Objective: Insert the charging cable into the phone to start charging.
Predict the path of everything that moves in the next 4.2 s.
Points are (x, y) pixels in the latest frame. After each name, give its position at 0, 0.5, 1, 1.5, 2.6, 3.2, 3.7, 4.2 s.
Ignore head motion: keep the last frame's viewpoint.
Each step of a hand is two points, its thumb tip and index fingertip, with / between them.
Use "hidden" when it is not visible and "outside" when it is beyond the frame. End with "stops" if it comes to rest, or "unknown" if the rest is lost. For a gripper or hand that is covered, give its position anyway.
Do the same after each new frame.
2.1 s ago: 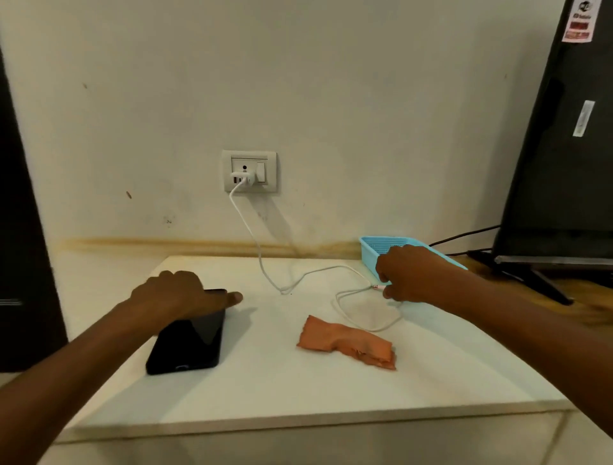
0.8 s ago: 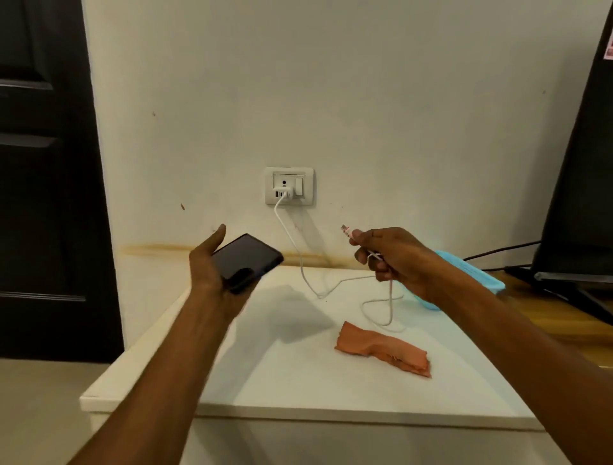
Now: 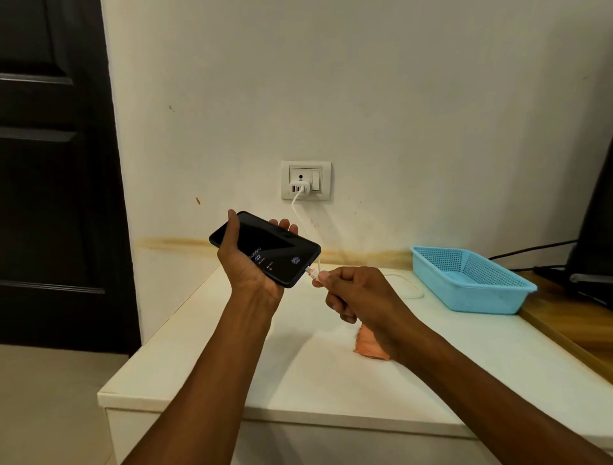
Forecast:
black smartphone: (267, 248) (271, 248) (275, 240) (271, 241) (280, 260) (279, 295) (274, 297) (252, 305)
white charging cable: (316, 275) (319, 279) (394, 276) (393, 276) (371, 318) (371, 318) (371, 318) (361, 328)
left hand: (244, 209)/(272, 218) (251, 208)/(281, 217) (227, 204)/(298, 211) (214, 211)/(289, 212) (235, 221)/(294, 233) (251, 254)/(264, 273) (258, 258)/(261, 272) (251, 259)/(242, 274)
right hand: (320, 270)/(312, 286) (319, 272)/(315, 287) (308, 267)/(310, 305) (305, 260)/(317, 297) (343, 252)/(337, 274) (384, 354)/(381, 339) (391, 349)/(393, 342) (392, 332)/(399, 330)

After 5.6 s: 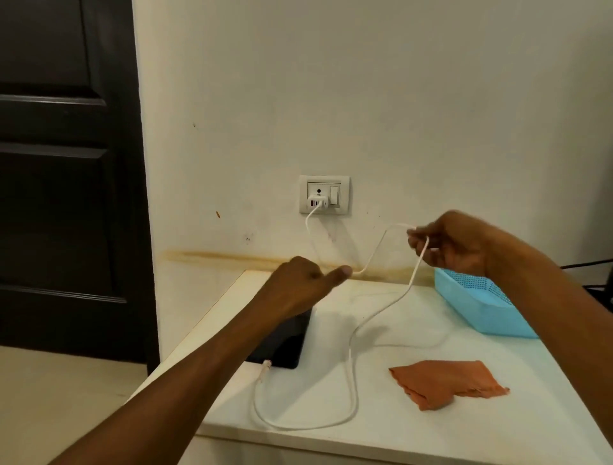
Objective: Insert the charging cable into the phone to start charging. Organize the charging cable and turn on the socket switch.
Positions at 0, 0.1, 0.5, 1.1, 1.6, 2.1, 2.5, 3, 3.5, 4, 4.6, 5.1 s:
white charging cable: (407, 288) (409, 278) (403, 295) (401, 328) (401, 330) (394, 329) (390, 344) stops
left hand: (349, 266)/(313, 299) (382, 290)/(362, 303) (364, 350)/(369, 339) (347, 307)/(320, 329) (293, 293)/(293, 296) (276, 287)/(281, 290) (274, 281)/(275, 291) (270, 263)/(269, 282) (265, 303)/(257, 303) (268, 299)/(255, 305) (286, 263)/(281, 281) (268, 265)/(262, 281)
right hand: (417, 237)/(408, 237) (412, 218)/(404, 216) (395, 227)/(396, 236) (366, 280)/(380, 279) (367, 286)/(374, 281) (351, 285)/(359, 288) (351, 275)/(365, 282) (349, 251)/(356, 272) (317, 316)/(325, 327) (315, 302)/(326, 319) (349, 236)/(336, 198) (348, 239)/(339, 200)

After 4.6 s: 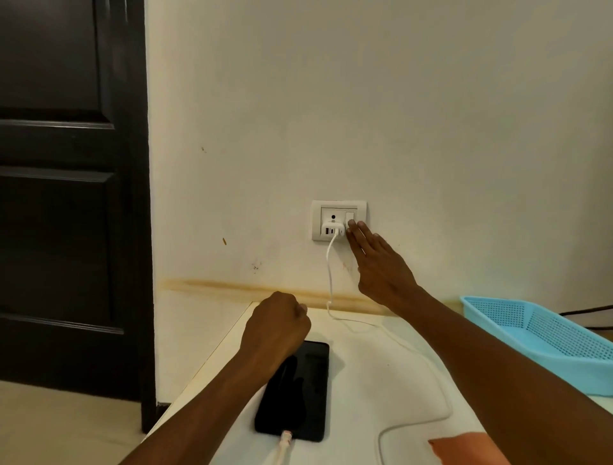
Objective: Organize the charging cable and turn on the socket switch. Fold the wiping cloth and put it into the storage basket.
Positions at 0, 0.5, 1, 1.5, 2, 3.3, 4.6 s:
orange wiping cloth: (467, 450) (467, 450) (467, 450) (467, 450) (467, 450) (520, 342) (509, 353)
left hand: (298, 301)/(293, 321) (278, 302)/(272, 322) (279, 311)/(273, 329) (280, 308)/(287, 325) (415, 365)/(400, 376) (488, 346)/(478, 344) (502, 345)/(483, 345)
right hand: (367, 268)/(353, 226) (365, 270)/(355, 228) (366, 286)/(366, 256) (393, 319)/(392, 305) (491, 419)/(485, 411) (546, 347)/(528, 340) (514, 343)/(534, 343)

